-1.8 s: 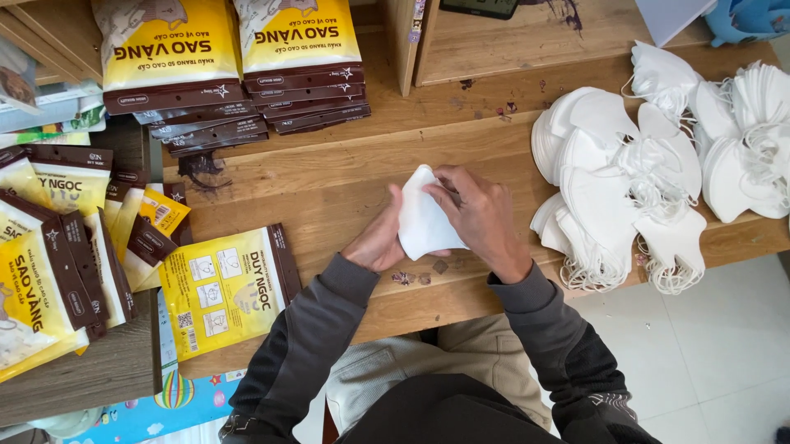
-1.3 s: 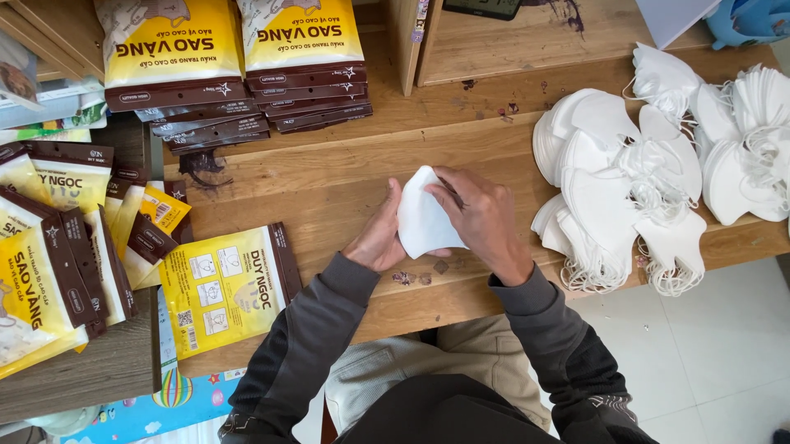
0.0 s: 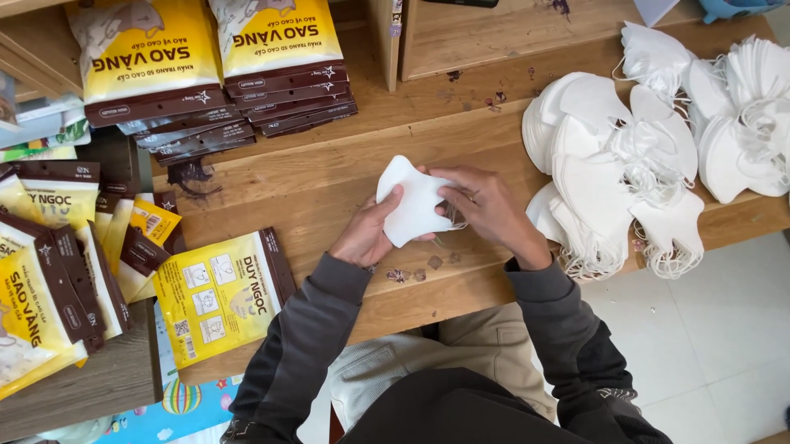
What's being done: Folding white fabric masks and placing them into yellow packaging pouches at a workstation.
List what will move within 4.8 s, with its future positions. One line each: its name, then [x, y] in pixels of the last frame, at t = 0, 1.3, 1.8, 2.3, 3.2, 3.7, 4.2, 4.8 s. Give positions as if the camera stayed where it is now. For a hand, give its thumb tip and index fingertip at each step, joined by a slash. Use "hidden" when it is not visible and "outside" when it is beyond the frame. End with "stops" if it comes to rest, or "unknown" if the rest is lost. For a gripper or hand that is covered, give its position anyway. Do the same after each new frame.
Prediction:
white fabric mask: [592, 192] [592, 192] [592, 192] [624, 180] [402, 211] [407, 213] [404, 211] [403, 205]
left hand: [407, 182]/[423, 180] [415, 186]/[430, 183] [402, 174]/[412, 174] [405, 178]/[416, 174] [410, 190]/[419, 181] [417, 195]/[428, 189] [398, 183]/[430, 183] [415, 200]/[426, 190]
right hand: [434, 195]/[420, 173] [436, 193]/[430, 182] [595, 175]/[594, 152] [610, 163]/[612, 156] [415, 184]/[420, 179] [420, 180]/[426, 182] [419, 183]/[426, 180] [417, 183]/[423, 172]

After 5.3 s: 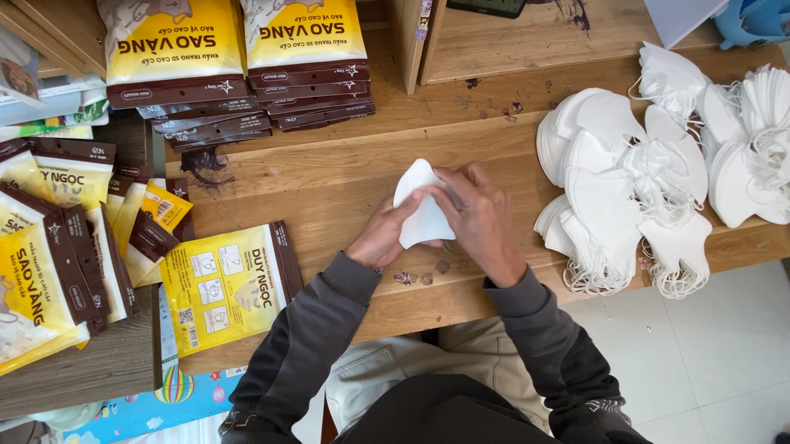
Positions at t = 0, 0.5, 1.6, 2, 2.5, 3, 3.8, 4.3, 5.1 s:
stack of folded white masks: [422, 206] [423, 201] [431, 203] [412, 188] [413, 193] [422, 197] [418, 209] [417, 204] [419, 199]
white fabric mask: [601, 202] [601, 202] [601, 202] [601, 202] [606, 198] [530, 230] [423, 205] [418, 202] hidden
left hand: [422, 188]/[438, 192] [414, 176]/[432, 182] [438, 185]/[446, 172] [407, 166]/[418, 159] [407, 171]/[419, 166] [415, 182]/[430, 173] [386, 169]/[438, 179] [419, 190]/[434, 190] [413, 180]/[431, 178]
right hand: [433, 188]/[435, 174] [479, 194]/[480, 174] [503, 213]/[499, 189] [599, 200]/[611, 176] [620, 180]/[624, 171] [542, 199]/[545, 186] [432, 181]/[439, 177] [429, 178]/[431, 172] [436, 174]/[440, 155]

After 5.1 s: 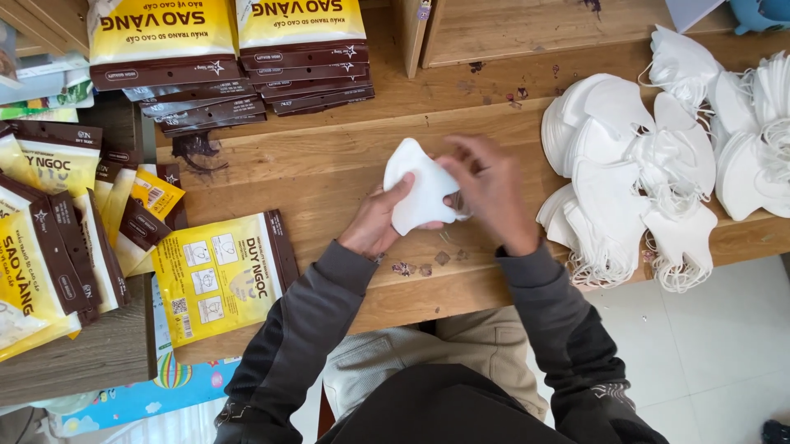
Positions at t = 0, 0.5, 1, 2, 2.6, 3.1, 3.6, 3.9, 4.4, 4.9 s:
stack of folded white masks: [420, 189] [423, 189] [423, 190] [406, 177] [407, 178] [407, 179] [408, 191] [406, 186] [418, 192] [417, 189]
white fabric mask: [607, 197] [607, 197] [607, 197] [608, 191] [630, 208] [772, 161] [423, 195] [420, 195] [424, 192] [418, 190]
left hand: [414, 169]/[433, 167] [420, 168]/[435, 163] [417, 170]/[433, 171] [393, 155]/[405, 155] [393, 159]/[405, 152] [392, 159]/[403, 152] [410, 167]/[423, 166] [412, 170]/[437, 168] [423, 187]/[436, 179] [420, 178]/[430, 178]
right hand: [438, 162]/[443, 143] [463, 182]/[457, 148] [444, 182]/[432, 174] [608, 186]/[645, 176] [656, 210]/[667, 199] outside [442, 184]/[444, 173] [438, 185]/[445, 163] stops

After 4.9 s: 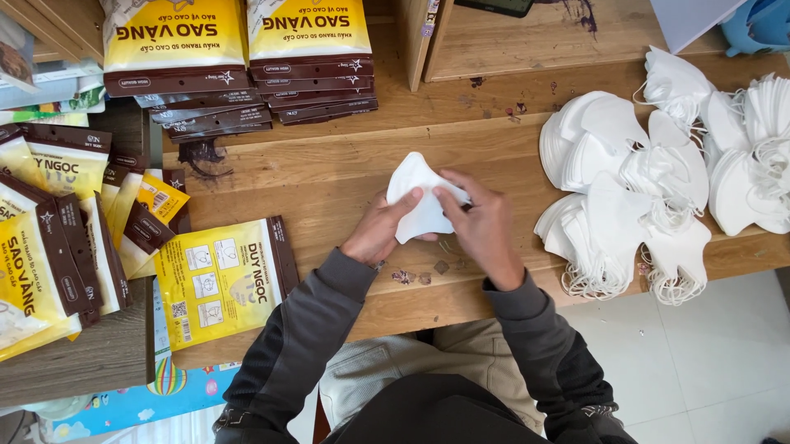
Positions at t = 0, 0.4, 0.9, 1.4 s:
right hand: [438, 194]/[441, 174] [484, 188]/[480, 174] [452, 187]/[442, 176] [454, 189]/[442, 175]

